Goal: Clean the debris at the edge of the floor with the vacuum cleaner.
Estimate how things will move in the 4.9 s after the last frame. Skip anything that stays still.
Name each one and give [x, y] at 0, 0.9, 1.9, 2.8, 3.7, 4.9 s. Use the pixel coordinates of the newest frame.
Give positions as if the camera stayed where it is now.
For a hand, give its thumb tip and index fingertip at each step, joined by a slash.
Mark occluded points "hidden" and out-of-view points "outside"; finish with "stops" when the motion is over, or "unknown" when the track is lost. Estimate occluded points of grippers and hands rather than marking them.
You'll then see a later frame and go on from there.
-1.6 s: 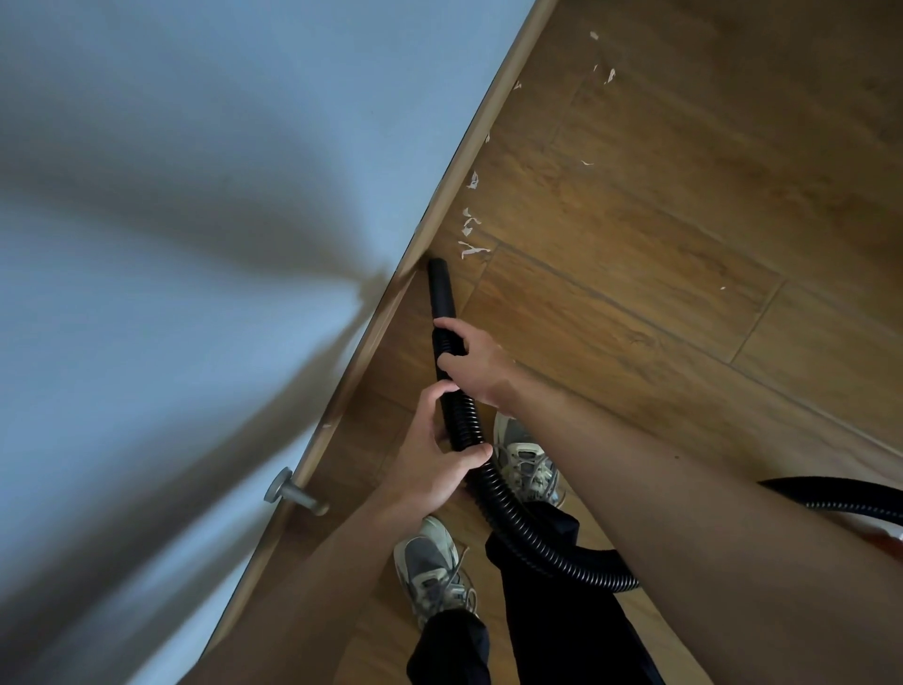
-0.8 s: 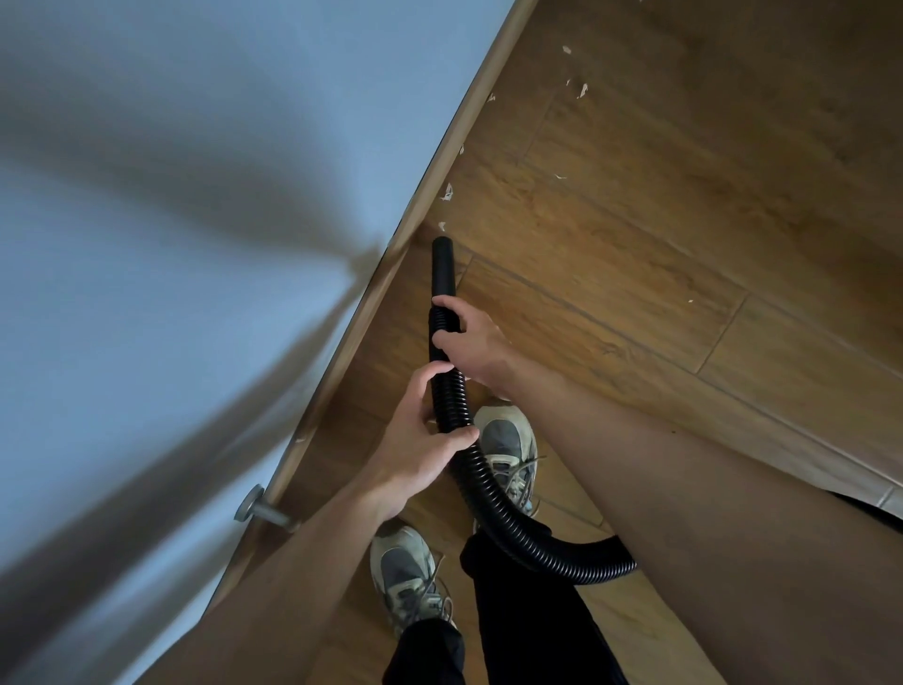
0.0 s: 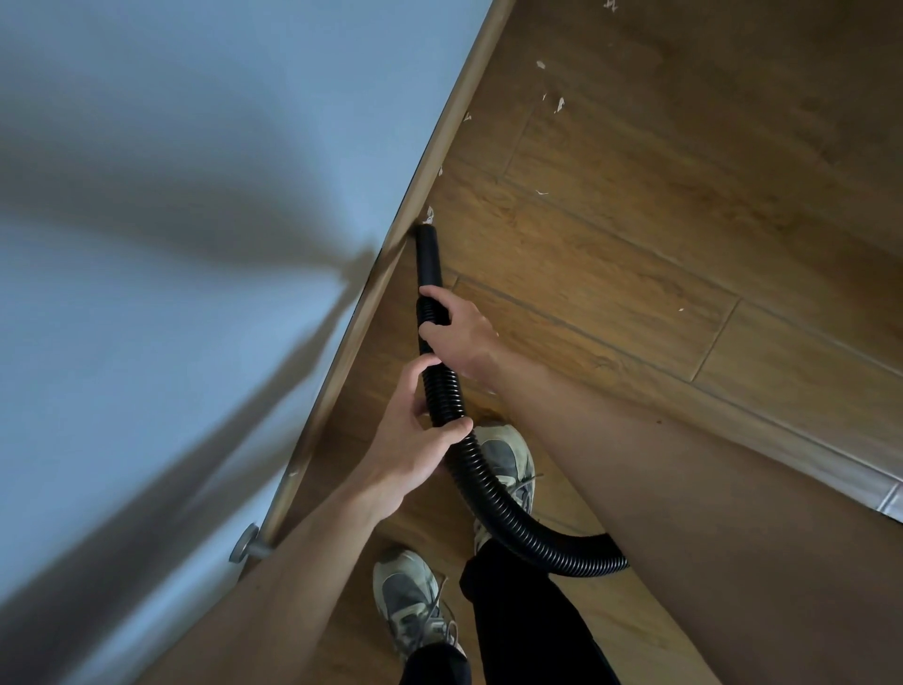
black ribbed vacuum hose with nozzle: [444, 395] [474, 342] [577, 373] [604, 376] [578, 264] [559, 259]
left hand: [471, 422]/[452, 359] [498, 363]/[485, 300] [601, 396]/[608, 331] [633, 397]/[649, 340] [612, 282]/[611, 213] [590, 277]/[585, 210]
right hand: [425, 324]/[420, 284] [459, 268]/[456, 229] [581, 310]/[591, 269] [632, 320]/[650, 294] [574, 192]/[582, 154] [553, 191]/[561, 151]

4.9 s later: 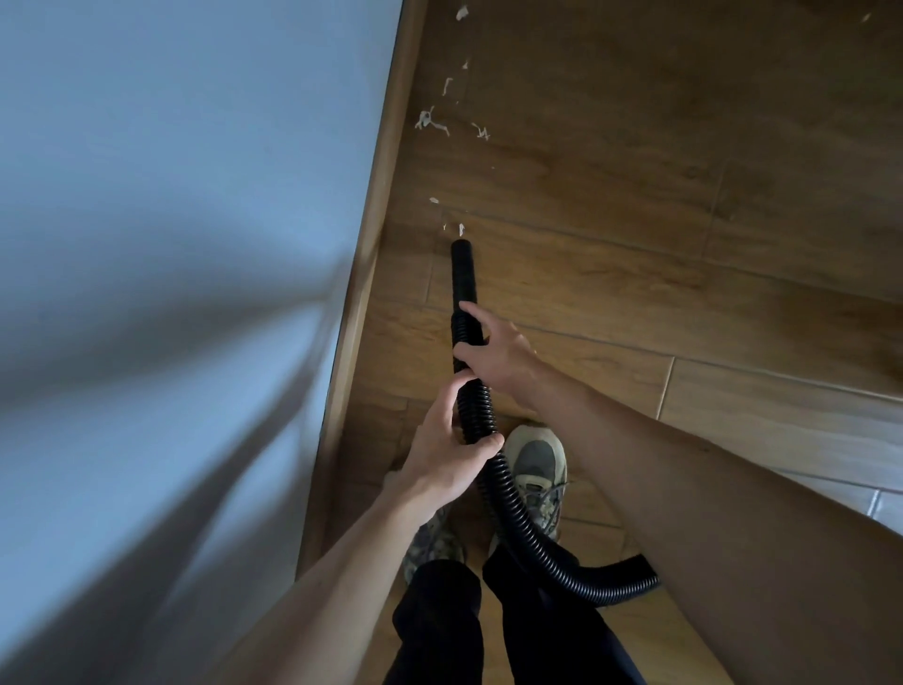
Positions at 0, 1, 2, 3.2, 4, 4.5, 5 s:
black ribbed vacuum hose with nozzle: [476, 412] [472, 356] [519, 299] [488, 277] [504, 226] [517, 198] [521, 180]
left hand: [503, 433]/[485, 371] [497, 372]/[476, 311] [544, 314]/[526, 254] [515, 290]/[492, 238] [533, 243]/[509, 183] [546, 219]/[523, 152] [547, 204]/[528, 137]
right hand: [459, 344]/[462, 298] [444, 289]/[444, 245] [495, 229]/[496, 192] [458, 216]/[453, 172] [477, 176]/[458, 136] [493, 149]/[480, 107] [494, 133]/[481, 91]

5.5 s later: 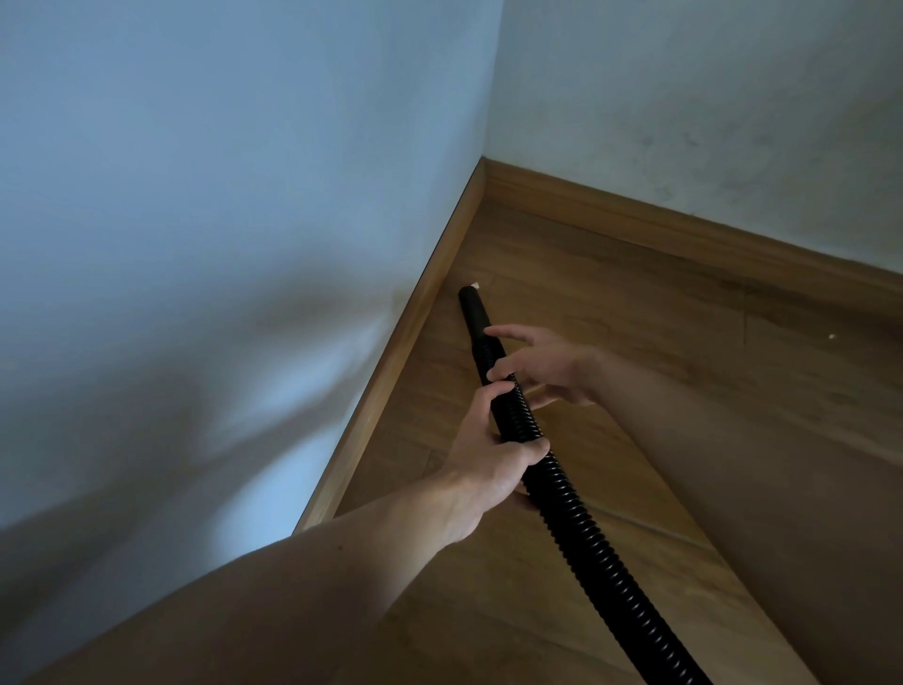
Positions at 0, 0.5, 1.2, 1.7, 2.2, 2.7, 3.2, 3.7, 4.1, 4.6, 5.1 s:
black ribbed vacuum hose with nozzle: [516, 421] [497, 389] [497, 361] [439, 459] [433, 552] outside outside hidden hidden hidden hidden
left hand: [547, 445]/[521, 383] [520, 406]/[497, 352] [508, 377]/[499, 328] [454, 478]/[444, 413] [444, 577]/[444, 484] outside outside unknown
right hand: [490, 381]/[478, 333] [468, 346]/[470, 305] [471, 316]/[478, 280] [423, 399]/[438, 352] [420, 464]/[444, 415] [348, 639]/[379, 559] outside/[442, 622] outside unknown

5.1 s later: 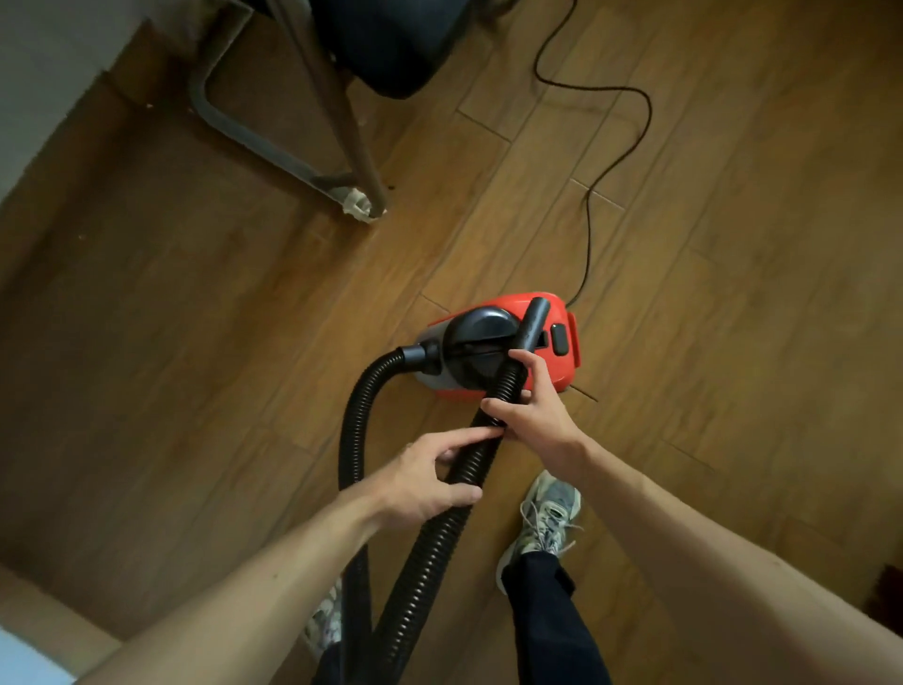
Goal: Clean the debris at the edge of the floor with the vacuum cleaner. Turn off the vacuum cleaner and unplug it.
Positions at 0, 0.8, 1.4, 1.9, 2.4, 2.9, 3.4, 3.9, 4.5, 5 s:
black ribbed vacuum hose with nozzle: [467, 473] [620, 491] [576, 492] [560, 479] [559, 471] [545, 483] [557, 509] [529, 523] [507, 531] [499, 575]
left hand: [481, 487]/[501, 421] [608, 507]/[642, 477] [569, 514]/[594, 486] [558, 494]/[580, 471] [561, 485]/[585, 460] [550, 504]/[572, 468] [549, 525]/[575, 487] [521, 532]/[544, 501] [485, 534]/[520, 511] [527, 512]/[516, 440]
right hand: [483, 406]/[503, 355] [619, 451]/[639, 417] [561, 425]/[576, 363] [530, 380]/[557, 333] [576, 428]/[582, 403] [559, 447]/[575, 419] [575, 476]/[600, 447] [550, 506]/[581, 485] [540, 519]/[570, 510] [555, 508]/[579, 472]

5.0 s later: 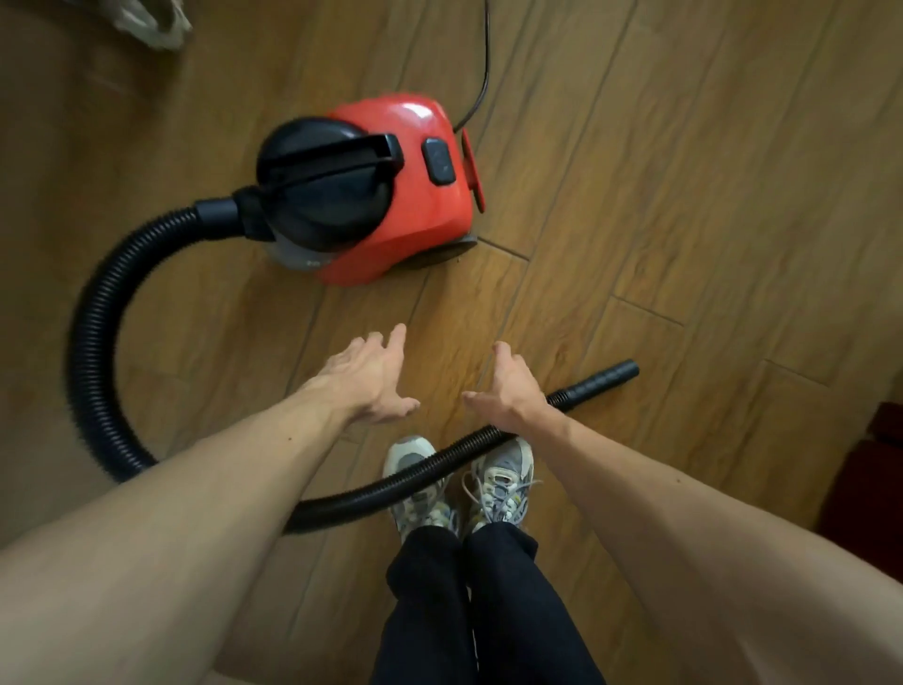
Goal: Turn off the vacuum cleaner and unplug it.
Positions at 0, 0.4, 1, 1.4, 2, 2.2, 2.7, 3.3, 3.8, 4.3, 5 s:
left hand: [419, 401]/[402, 314] [308, 107]/outside unknown
right hand: [461, 391]/[496, 344] [469, 123]/outside unknown

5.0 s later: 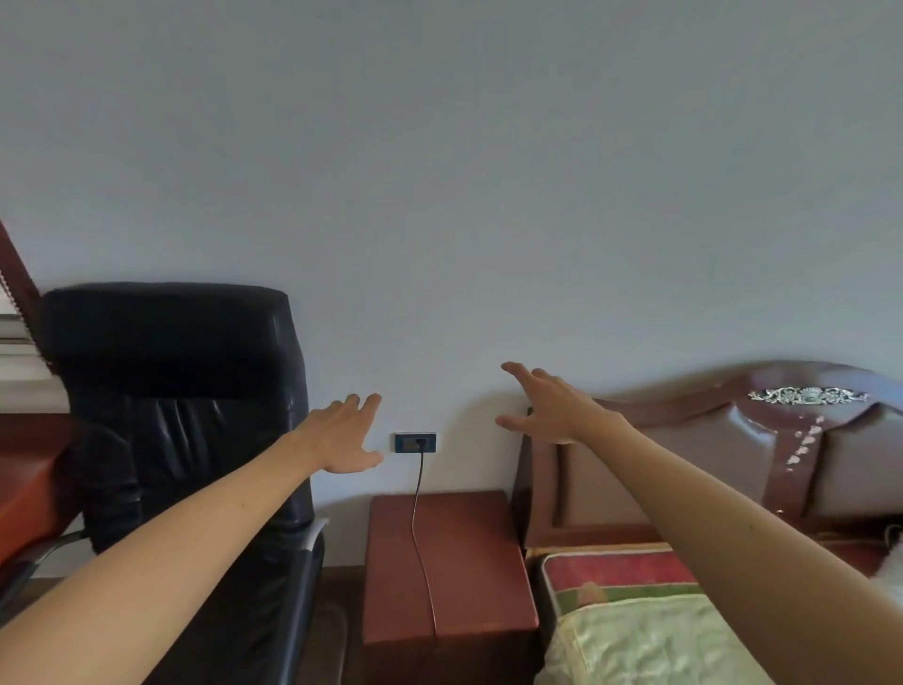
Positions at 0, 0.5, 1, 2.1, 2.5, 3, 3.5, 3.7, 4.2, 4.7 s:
black power plug with cord: [420, 443] [420, 443] [420, 443] [421, 446] [422, 446] [422, 445] [415, 474] [410, 471] [370, 465] [267, 455]
left hand: [387, 451]/[378, 389] [395, 460]/[383, 424] [412, 503]/[398, 479] [422, 514]/[421, 495] [427, 515]/[424, 494] [429, 514]/[427, 495] [425, 550]/[424, 527] [423, 550]/[420, 528] [389, 567]/[385, 536] [307, 588]/[297, 552]
right hand: [496, 416]/[505, 363] [458, 409]/[463, 380] [438, 450]/[439, 433] [419, 448]/[425, 448] [420, 449]/[426, 449] [417, 447]/[426, 448] [411, 476]/[420, 478] [406, 473]/[416, 474] [363, 469]/[375, 469] [254, 464]/[267, 461]

